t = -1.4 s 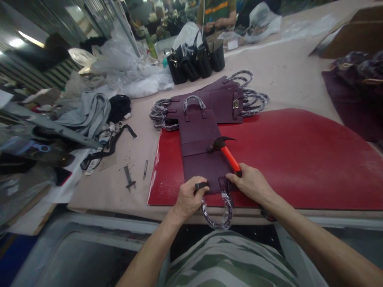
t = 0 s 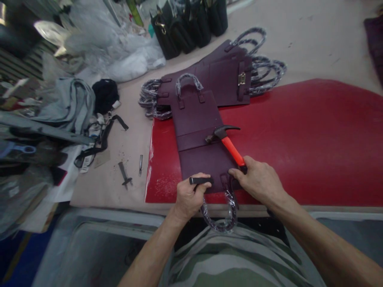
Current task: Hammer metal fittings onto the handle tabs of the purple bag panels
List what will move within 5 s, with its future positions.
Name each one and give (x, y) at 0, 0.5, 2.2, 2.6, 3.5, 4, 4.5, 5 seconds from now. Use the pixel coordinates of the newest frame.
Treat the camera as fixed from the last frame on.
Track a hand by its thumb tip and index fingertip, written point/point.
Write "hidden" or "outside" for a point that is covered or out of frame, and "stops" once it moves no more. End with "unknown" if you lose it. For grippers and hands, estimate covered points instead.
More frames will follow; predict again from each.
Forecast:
claw hammer with orange and black handle: (235, 153) (234, 153) outside (242, 160) (234, 155) (231, 152) (232, 153) (233, 155)
flat black metal punch: (201, 181) (202, 179) (211, 179) (211, 179) (129, 161) (129, 166) (128, 174) (128, 174)
thin silver metal punch: (141, 165) (141, 165) (141, 165) (141, 165) (141, 165) (161, 168) (194, 173) (201, 174)
left hand: (207, 181)/(209, 178) (208, 180)/(211, 178) (214, 181)/(216, 181) (214, 181)/(216, 180) (134, 166)/(133, 168) (144, 160)/(142, 165) (199, 172)/(201, 172) (200, 173)/(204, 173)
right hand: (232, 168)/(241, 167) (232, 168)/(242, 167) (301, 224)/(310, 231) (245, 173)/(253, 180) (230, 164)/(240, 171) stops

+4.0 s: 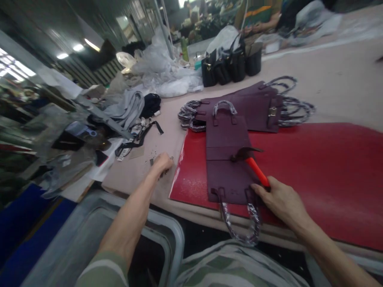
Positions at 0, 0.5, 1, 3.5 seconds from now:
claw hammer with orange and black handle: (259, 172) (259, 174) (260, 176) (322, 204)
thin silver metal punch: (192, 172) (226, 181) (230, 184) hidden
left hand: (173, 163)/(171, 166) (230, 181)/(231, 182) (229, 183)/(233, 184) unknown
right hand: (256, 185)/(265, 190) (256, 186)/(266, 190) (256, 187)/(265, 190) (324, 214)/(330, 238)

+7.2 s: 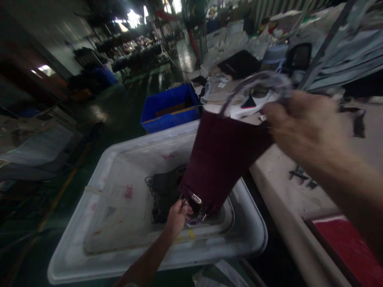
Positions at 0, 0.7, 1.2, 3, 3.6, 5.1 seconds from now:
two-pronged metal punch with white band: (299, 175) (299, 175) (299, 175) (299, 175) (299, 175) outside

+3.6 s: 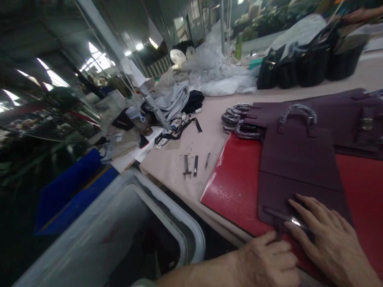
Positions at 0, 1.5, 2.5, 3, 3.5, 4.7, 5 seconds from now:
purple bag panel with wrapped handles: (299, 177) (301, 185) (303, 182) (305, 184) (307, 191) (319, 200) (318, 196)
two-pronged metal punch with white band: (186, 166) (224, 182) (246, 202) (243, 198) (240, 193) (257, 199) (250, 196)
left hand: outside/(290, 278) (230, 186)/(229, 181) (258, 212)/(260, 205) (257, 207)/(256, 204) (255, 200)/(247, 197) (275, 212)/(273, 208) (266, 208)/(262, 203)
right hand: (296, 221)/(291, 201) (288, 229)/(286, 209) (290, 229)/(288, 219) (299, 229)/(299, 222) unknown

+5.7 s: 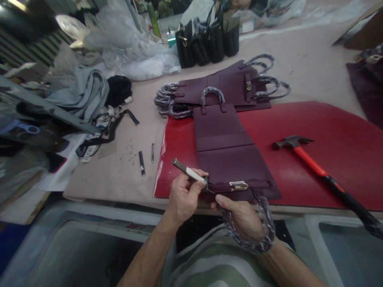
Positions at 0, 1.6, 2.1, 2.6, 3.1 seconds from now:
two-pronged metal punch with white band: (191, 172) (192, 167) (199, 171) (202, 177) (207, 174)
left hand: (203, 180)/(203, 175) (200, 175)/(202, 171) (205, 179)/(207, 175) (208, 183)/(210, 180) (209, 183)/(213, 179)

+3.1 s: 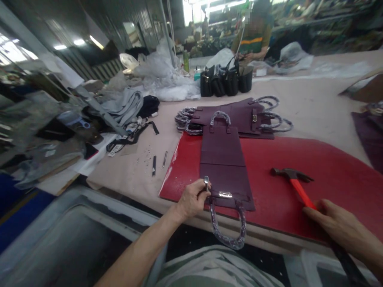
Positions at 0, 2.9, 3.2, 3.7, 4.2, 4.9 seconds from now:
claw hammer with orange and black handle: (305, 199) (278, 187) stops
purple bag panel with wrapped handles: (223, 165) (223, 163) (224, 165) (222, 164) (215, 163) (210, 163)
two-pronged metal punch with white band: (207, 183) (193, 179) (184, 176) (218, 176) (215, 175) (207, 172)
left hand: (207, 192)/(211, 189) (207, 187)/(210, 186) (194, 180)/(195, 180) (229, 182)/(230, 181) (225, 182)/(227, 180) (216, 177)/(218, 178)
right hand: (303, 201)/(315, 216) (229, 193)/(224, 189) (240, 207)/(236, 204) (235, 205)/(233, 205) (231, 202)/(231, 206) (224, 202)/(224, 204)

